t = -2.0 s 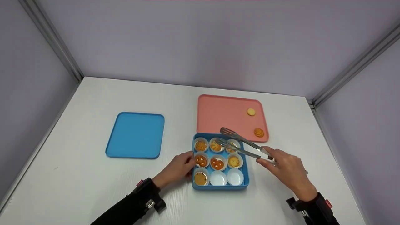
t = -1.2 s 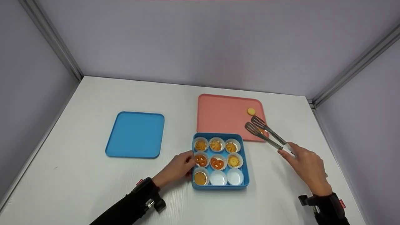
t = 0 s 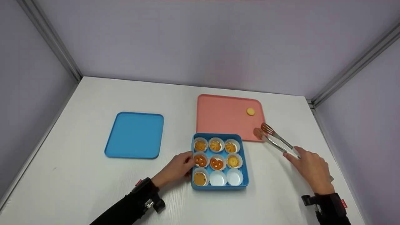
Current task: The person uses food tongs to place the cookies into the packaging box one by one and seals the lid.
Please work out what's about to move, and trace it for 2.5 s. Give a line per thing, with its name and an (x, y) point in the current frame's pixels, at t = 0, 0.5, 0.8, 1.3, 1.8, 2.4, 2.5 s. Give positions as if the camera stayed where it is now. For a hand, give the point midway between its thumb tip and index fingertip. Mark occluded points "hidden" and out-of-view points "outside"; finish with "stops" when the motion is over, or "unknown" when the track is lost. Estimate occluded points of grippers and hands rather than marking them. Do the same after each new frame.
metal food tongs: (291, 152) (286, 149) (280, 146) (278, 146) (278, 146) (276, 149) (275, 150)
orange swirl cookie: (259, 132) (257, 129) (253, 128) (251, 127) (251, 126) (242, 127) (240, 128)
right hand: (289, 152) (283, 150) (278, 148) (276, 147) (277, 148) (274, 153) (274, 154)

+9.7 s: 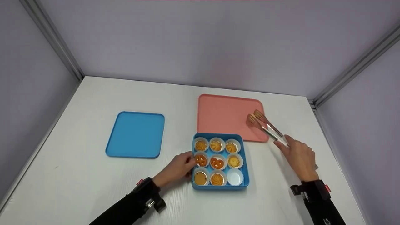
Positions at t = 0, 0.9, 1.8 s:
metal food tongs: (283, 140) (285, 145) (283, 160)
pale yellow round cookie: (253, 117) (245, 124) (236, 156)
right hand: (280, 141) (283, 148) (282, 162)

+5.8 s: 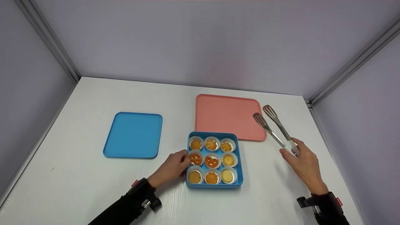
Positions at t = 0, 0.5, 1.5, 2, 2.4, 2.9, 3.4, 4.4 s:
metal food tongs: (288, 144) (296, 146) (294, 150) stops
left hand: (187, 162) (187, 162) (187, 162) (187, 162) (188, 162) (185, 162) (153, 135) (108, 134)
right hand: (286, 145) (295, 146) (296, 151) (294, 154) (296, 151) (286, 146) (275, 144) (251, 144)

